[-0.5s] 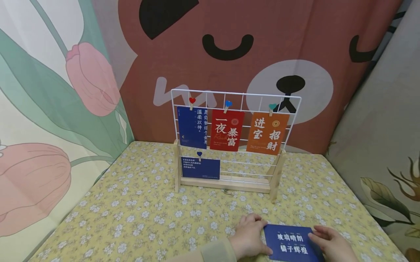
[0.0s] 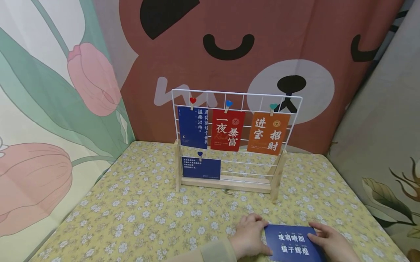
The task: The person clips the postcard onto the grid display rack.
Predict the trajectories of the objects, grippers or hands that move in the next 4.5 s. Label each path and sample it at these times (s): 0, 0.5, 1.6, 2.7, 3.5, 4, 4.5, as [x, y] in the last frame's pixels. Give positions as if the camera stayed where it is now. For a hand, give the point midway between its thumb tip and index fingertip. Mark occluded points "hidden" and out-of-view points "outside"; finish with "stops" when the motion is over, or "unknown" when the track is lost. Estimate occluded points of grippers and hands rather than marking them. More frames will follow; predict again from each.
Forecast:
blue postcard with large white Chinese characters: [293, 244] [292, 244] [286, 237] stops
left hand: [275, 239] [254, 214] [232, 197] stops

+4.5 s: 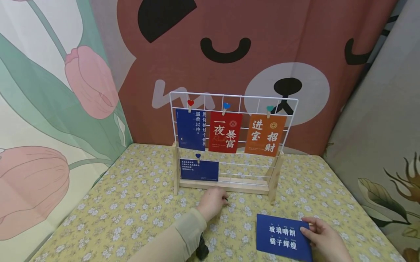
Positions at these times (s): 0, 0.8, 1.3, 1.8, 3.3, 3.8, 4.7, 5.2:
blue postcard with large white Chinese characters: [283, 237] [279, 228] [264, 206] [250, 191] [239, 177] stops
small wooden clip: [225, 199] [223, 196] [218, 183] [217, 173] [234, 167] [238, 165] [239, 163] hidden
left hand: [230, 201] [227, 200] [223, 185] [221, 174] [236, 168] [240, 166] [239, 164] [237, 164]
right hand: [304, 225] [299, 216] [285, 194] [270, 181] [257, 168] stops

